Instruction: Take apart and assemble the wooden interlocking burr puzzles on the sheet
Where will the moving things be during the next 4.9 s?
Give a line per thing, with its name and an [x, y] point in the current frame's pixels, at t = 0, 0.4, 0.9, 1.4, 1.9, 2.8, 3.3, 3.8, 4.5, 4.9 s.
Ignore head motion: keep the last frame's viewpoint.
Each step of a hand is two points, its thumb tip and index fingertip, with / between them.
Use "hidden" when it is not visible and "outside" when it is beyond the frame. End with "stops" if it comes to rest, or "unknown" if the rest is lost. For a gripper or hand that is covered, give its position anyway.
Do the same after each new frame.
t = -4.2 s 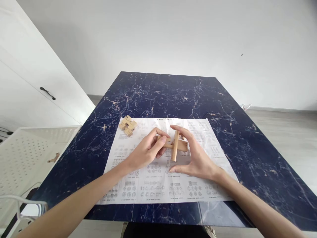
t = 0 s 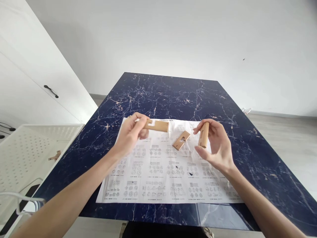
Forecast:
flat wooden slat with closed slot: [204, 135] [197, 131] [185, 138] [180, 141] [168, 142] [157, 127] [155, 127] [158, 123] hidden hidden
flat notched wooden slat: [156, 125] [160, 129] [161, 135] [160, 136] [156, 141] hidden hidden hidden hidden hidden
flat notched wooden slat: [181, 140] [181, 140] [169, 139] [169, 139] [162, 141] [150, 128] [148, 127] hidden hidden hidden
left hand: [151, 119]/[150, 126] [160, 130]/[160, 129] [163, 138]/[159, 139] [162, 135]/[158, 137] [173, 153]/[171, 133] [160, 135]/[154, 120] [156, 134]/[148, 123] [158, 136]/[163, 128] [159, 138]/[158, 129] [157, 133]/[158, 127]
right hand: [192, 146]/[200, 123] [185, 135]/[196, 121] [178, 147]/[181, 127] [176, 150]/[178, 127] [176, 158]/[171, 130] [176, 154]/[170, 135] stops

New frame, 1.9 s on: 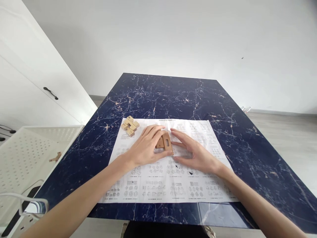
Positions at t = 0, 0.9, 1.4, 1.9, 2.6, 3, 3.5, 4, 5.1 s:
flat wooden slat with closed slot: [167, 142] [155, 127] [154, 127] [156, 123] hidden hidden [149, 126] stops
flat notched wooden slat: [155, 141] hidden hidden hidden hidden hidden [131, 130] stops
flat notched wooden slat: [161, 141] [149, 128] [147, 127] hidden hidden hidden [139, 130] stops
left hand: [173, 153]/[170, 133] [159, 135]/[153, 120] [156, 134]/[148, 123] [157, 136]/[162, 128] [158, 138]/[157, 129] [156, 133]/[157, 127] [161, 148]/[160, 156] [161, 148]/[159, 156] [128, 128]/[126, 118]
right hand: [175, 158]/[170, 130] [175, 154]/[169, 135] [176, 154]/[169, 135] [175, 153]/[169, 135] [176, 154]/[169, 136] [176, 153]/[169, 136] [180, 147]/[175, 150] stops

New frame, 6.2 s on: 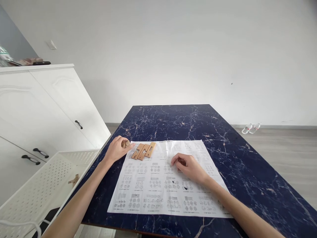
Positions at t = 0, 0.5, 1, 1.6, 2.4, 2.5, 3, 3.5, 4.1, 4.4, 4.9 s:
notched wooden block: hidden hidden hidden [161, 156] [160, 149] [160, 149] [167, 150] [169, 151] [171, 156] stops
notched wooden block: hidden hidden hidden [182, 160] [180, 145] [178, 148] [174, 152] [169, 154] stops
left hand: [135, 144]/[129, 144] [187, 176]/[179, 159] [172, 176]/[168, 154] [162, 158]/[163, 153] [161, 142]/[165, 147] [164, 145]/[166, 150] [173, 155]/[175, 155] [175, 158]/[173, 150] [176, 162]/[173, 151] [172, 156]/[174, 151] [177, 165]/[175, 153]
right hand: [176, 164]/[173, 166] [184, 155]/[180, 155] [174, 169]/[173, 156] [178, 164]/[181, 160] [182, 144]/[179, 149] [180, 146]/[178, 151] [177, 151]/[174, 150] [174, 154]/[175, 154] [174, 155]/[178, 160] [174, 154]/[177, 160] [175, 153]/[177, 160]

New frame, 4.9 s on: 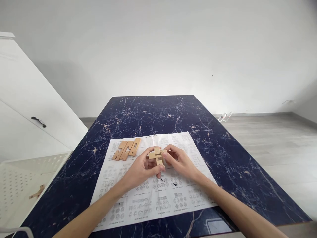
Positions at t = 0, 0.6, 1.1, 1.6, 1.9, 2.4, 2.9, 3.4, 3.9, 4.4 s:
notched wooden block: [158, 157] [158, 158] [147, 147] [155, 157] [156, 158] [157, 162] [158, 163] [156, 160] [159, 167] [169, 140]
notched wooden block: [156, 154] [155, 155] [145, 146] [152, 153] [154, 154] [156, 158] [157, 160] [154, 155] [154, 165] [170, 139]
notched wooden block: hidden hidden [161, 158] [165, 157] [164, 160] [161, 163] [160, 166] [157, 159] [160, 166] [171, 142]
left hand: [165, 166]/[162, 151] [167, 170]/[163, 153] [156, 152]/[153, 146] [164, 167]/[157, 145] [165, 168]/[160, 147] [166, 171]/[162, 151] [164, 172]/[162, 152] [165, 171]/[160, 148] [167, 181]/[164, 154] [154, 155]/[148, 140]
right hand: [162, 152]/[164, 158] [162, 152]/[166, 160] [157, 169]/[158, 151] [167, 156]/[156, 151] [165, 161]/[153, 156] [161, 163]/[154, 160] [160, 169]/[154, 165] [163, 157]/[162, 154] [163, 159]/[172, 171] [172, 139]/[174, 151]

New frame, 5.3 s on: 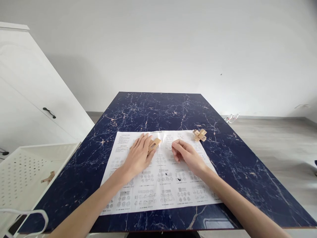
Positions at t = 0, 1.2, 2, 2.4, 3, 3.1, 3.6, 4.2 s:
flat wooden slat with closed slot: [155, 144] [164, 159] [172, 141] [170, 140] [170, 141] [169, 141] [169, 144] [165, 145]
flat notched wooden slat: hidden [149, 138] [164, 147] [163, 147] [163, 148] [163, 148] stops
left hand: [155, 150]/[153, 137] [150, 136]/[149, 145] [162, 148]/[164, 151] [163, 150]/[163, 153] [164, 150]/[163, 153] [164, 150]/[164, 153] [165, 152]/[165, 155] [167, 151]/[167, 155]
right hand: [171, 142]/[176, 151] [162, 162]/[167, 159] [171, 147]/[165, 138] [172, 150]/[168, 132] [170, 152]/[167, 133] [170, 153]/[166, 134] [171, 154]/[166, 135] [169, 154]/[163, 137]

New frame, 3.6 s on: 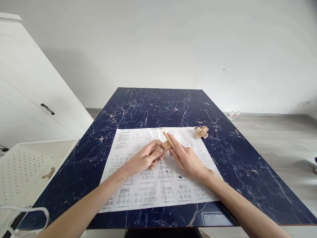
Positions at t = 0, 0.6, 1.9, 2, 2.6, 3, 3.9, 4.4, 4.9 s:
flat wooden slat with closed slot: [170, 141] [166, 142] [166, 144] [166, 144] [171, 143] [164, 144] [151, 138] [152, 135] [154, 141]
flat notched wooden slat: [165, 147] [163, 148] [158, 146] [158, 146] [178, 148] [173, 143] [156, 145] [152, 142] [153, 149]
flat notched wooden slat: hidden hidden hidden hidden hidden hidden [167, 153] [168, 143] [176, 142]
left hand: [166, 149]/[165, 153] [167, 148]/[167, 153] [168, 152]/[168, 159] [169, 152]/[168, 160] [160, 140]/[161, 140] [162, 142]/[164, 147] [150, 131]/[151, 139] [148, 130]/[153, 135] [152, 132]/[155, 140]
right hand: [171, 151]/[166, 132] [169, 152]/[163, 134] [170, 148]/[167, 143] [170, 148]/[167, 144] [174, 142]/[166, 136] [171, 145]/[165, 141] [162, 155]/[161, 152] [168, 144]/[170, 148] [176, 136]/[175, 143]

